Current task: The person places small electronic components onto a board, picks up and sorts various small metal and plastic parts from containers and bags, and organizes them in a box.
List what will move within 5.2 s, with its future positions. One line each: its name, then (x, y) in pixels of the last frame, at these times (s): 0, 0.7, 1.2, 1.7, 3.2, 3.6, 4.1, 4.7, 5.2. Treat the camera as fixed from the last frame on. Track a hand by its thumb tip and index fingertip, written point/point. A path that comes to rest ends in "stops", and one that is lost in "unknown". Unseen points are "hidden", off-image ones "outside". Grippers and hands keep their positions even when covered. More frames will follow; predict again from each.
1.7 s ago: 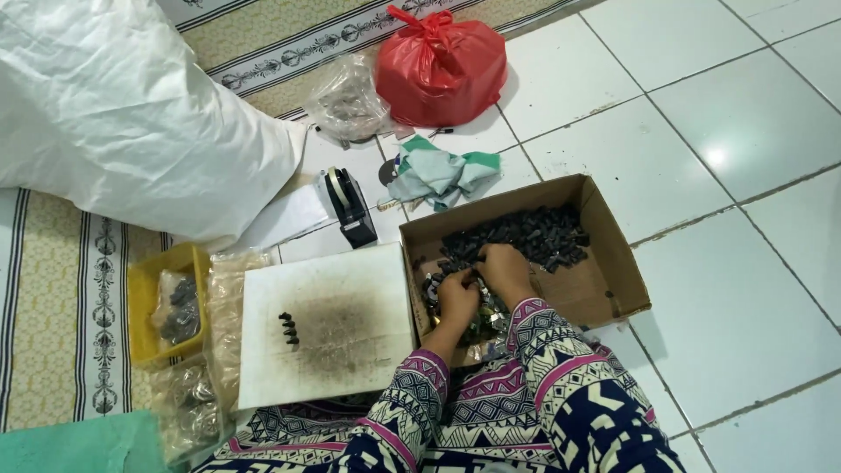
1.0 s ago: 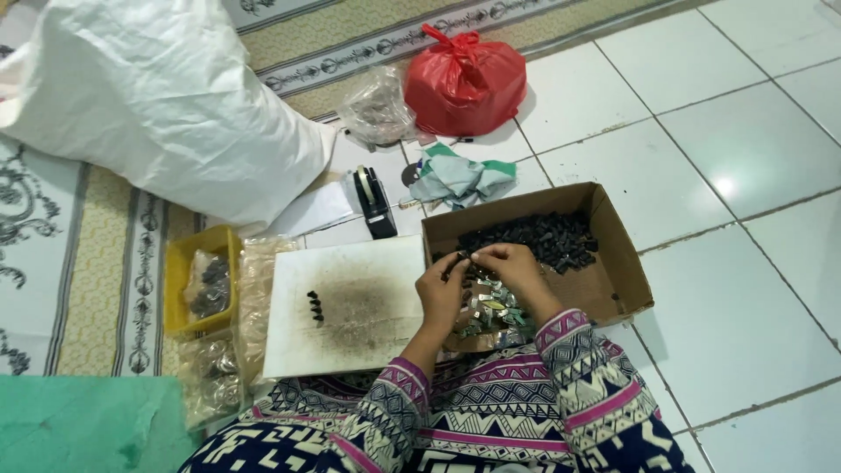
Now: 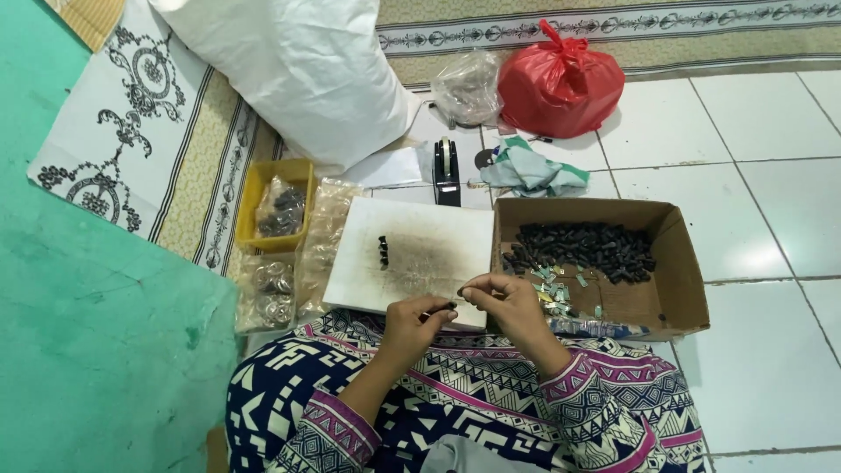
small black plastic component: (448, 306) (452, 312) (438, 281) (368, 234) (379, 234) stops
small black plastic component: hidden hidden hidden hidden hidden hidden hidden (546, 248) (511, 267)
left hand: (450, 313)/(452, 304) (447, 316)/(450, 309) (430, 290)/(432, 278) (363, 236)/(363, 223) (443, 248)/(447, 238) (538, 288)/(542, 279) (547, 278)/(544, 270) (549, 249)/(547, 248) (510, 275)/(508, 268)
right hand: (463, 296)/(463, 292) (456, 309)/(456, 307) (435, 282)/(436, 274) (397, 238)/(399, 228) (519, 247)/(516, 235) (583, 270)/(581, 262) (562, 253)/(560, 258) (553, 252)/(555, 246) (516, 270)/(515, 266)

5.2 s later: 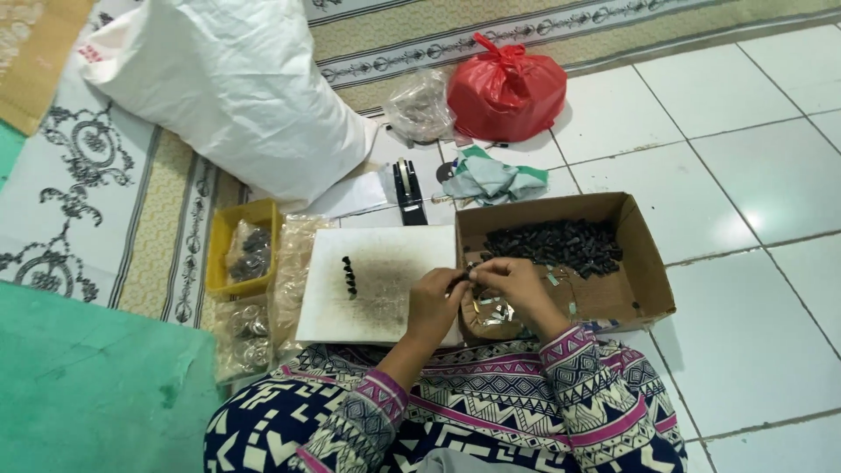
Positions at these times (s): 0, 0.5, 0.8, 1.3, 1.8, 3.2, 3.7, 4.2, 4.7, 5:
small black plastic component: (465, 275) (420, 319) (417, 316) (423, 325) (406, 305) (361, 290) stops
left hand: (465, 282)/(462, 275) (413, 333)/(407, 321) (404, 333)/(403, 318) (406, 335)/(404, 322) (389, 319)/(383, 308) (344, 299)/(346, 281) (459, 295)/(466, 288) (515, 272)/(517, 261) (516, 277)/(521, 256) (512, 262)/(526, 240)
right hand: (470, 276)/(471, 272) (416, 323)/(419, 317) (411, 316)/(409, 311) (417, 327)/(414, 324) (399, 315)/(400, 299) (371, 292)/(366, 278) (533, 267)/(529, 256) (533, 264)/(534, 262) (536, 255)/(537, 266) (527, 245)/(531, 262)

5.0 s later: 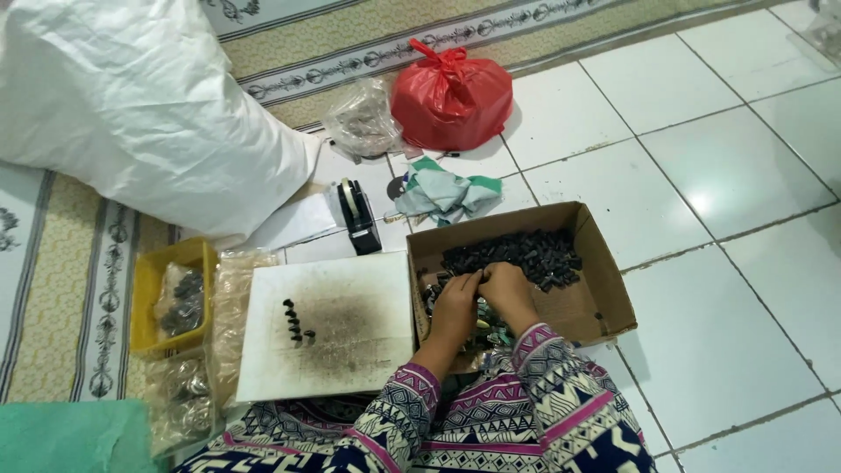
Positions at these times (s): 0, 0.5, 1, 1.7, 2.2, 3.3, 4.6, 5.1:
small black plastic component: hidden (410, 329) (357, 371) (372, 376) (332, 341) (311, 337) stops
left hand: (468, 295)/(480, 270) (399, 351)/(398, 343) (334, 409)/(335, 393) (343, 411)/(341, 395) (291, 374)/(288, 356) (261, 355)/(272, 335) (475, 308)/(478, 297) (449, 302)/(449, 295)
right hand: (484, 272)/(488, 290) (409, 345)/(415, 337) (342, 388)/(342, 383) (345, 404)/(345, 401) (299, 371)/(302, 358) (310, 345)/(304, 335) (494, 296)/(490, 288) (461, 301)/(464, 291)

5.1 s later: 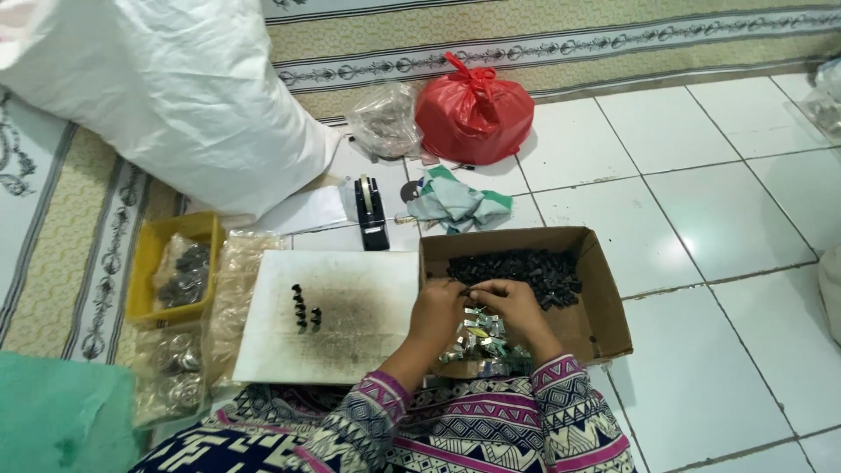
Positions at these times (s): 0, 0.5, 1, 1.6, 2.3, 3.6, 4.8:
small black plastic component: (467, 293) (360, 348) (362, 345) (362, 353) (285, 292) (308, 301) (308, 301)
left hand: (462, 296)/(463, 290) (349, 372)/(352, 356) (338, 369)/(337, 351) (335, 371)/(338, 355) (261, 318)/(263, 302) (355, 313)/(362, 301) (487, 288)/(497, 273)
right hand: (473, 297)/(475, 289) (380, 346)/(375, 344) (347, 359)/(348, 352) (344, 366)/(343, 362) (301, 307)/(301, 299) (440, 294)/(434, 283) (505, 285)/(506, 290)

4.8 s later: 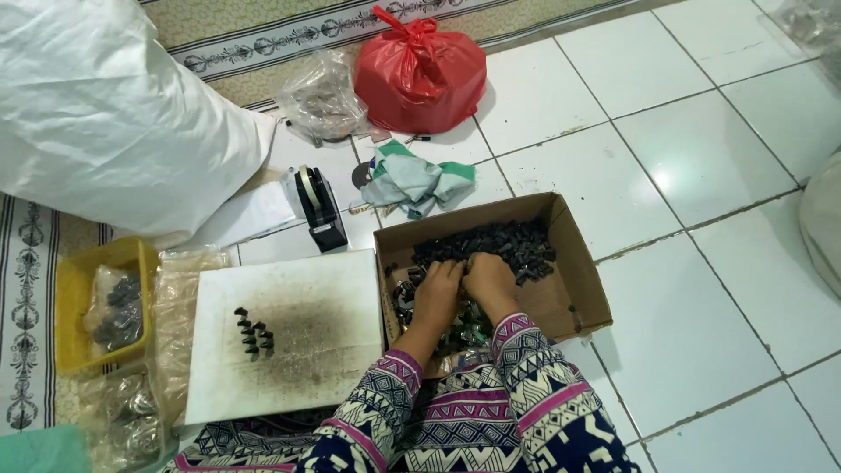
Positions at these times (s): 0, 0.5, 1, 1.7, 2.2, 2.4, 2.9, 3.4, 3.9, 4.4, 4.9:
small black plastic component: hidden (401, 306) (325, 385) (326, 376) (329, 377) (336, 383) (284, 350) (246, 314) (268, 323) stops
left hand: (452, 281)/(460, 263) (390, 332)/(385, 327) (306, 425)/(304, 411) (296, 418)/(298, 399) (307, 414)/(304, 395) (313, 417)/(312, 401) (249, 393)/(238, 352) (204, 322)/(208, 312) (216, 323)/(223, 312) (251, 324)/(255, 313) (437, 287)/(443, 287)
right hand: (471, 275)/(473, 279) (405, 317)/(410, 309) (317, 409)/(316, 407) (314, 390)/(315, 383) (303, 409)/(304, 400) (307, 419)/(308, 410) (259, 380)/(263, 368) (241, 312)/(239, 306) (244, 317)/(238, 312) (410, 313)/(405, 294) (467, 297)/(463, 285)

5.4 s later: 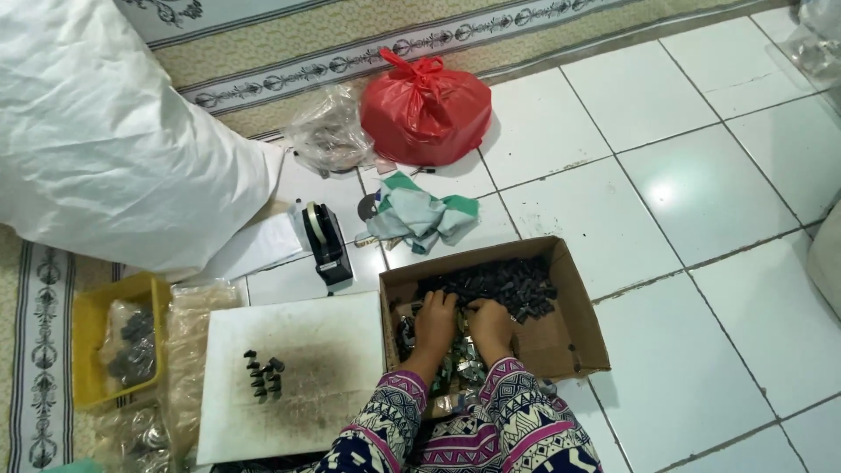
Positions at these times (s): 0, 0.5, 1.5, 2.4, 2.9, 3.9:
small black plastic component: hidden (449, 312) (329, 461) (305, 454) (299, 458) (214, 377)
left hand: (448, 304)/(452, 298) (443, 315)/(446, 310) (331, 469)/(331, 459) (313, 456)/(313, 436) (310, 458)/(313, 441) (211, 368)/(215, 357)
right hand: (472, 314)/(469, 310) (459, 312)/(461, 306) (350, 452)/(347, 450) (324, 448)/(325, 442) (317, 457)/(314, 453) (243, 357)/(240, 350)

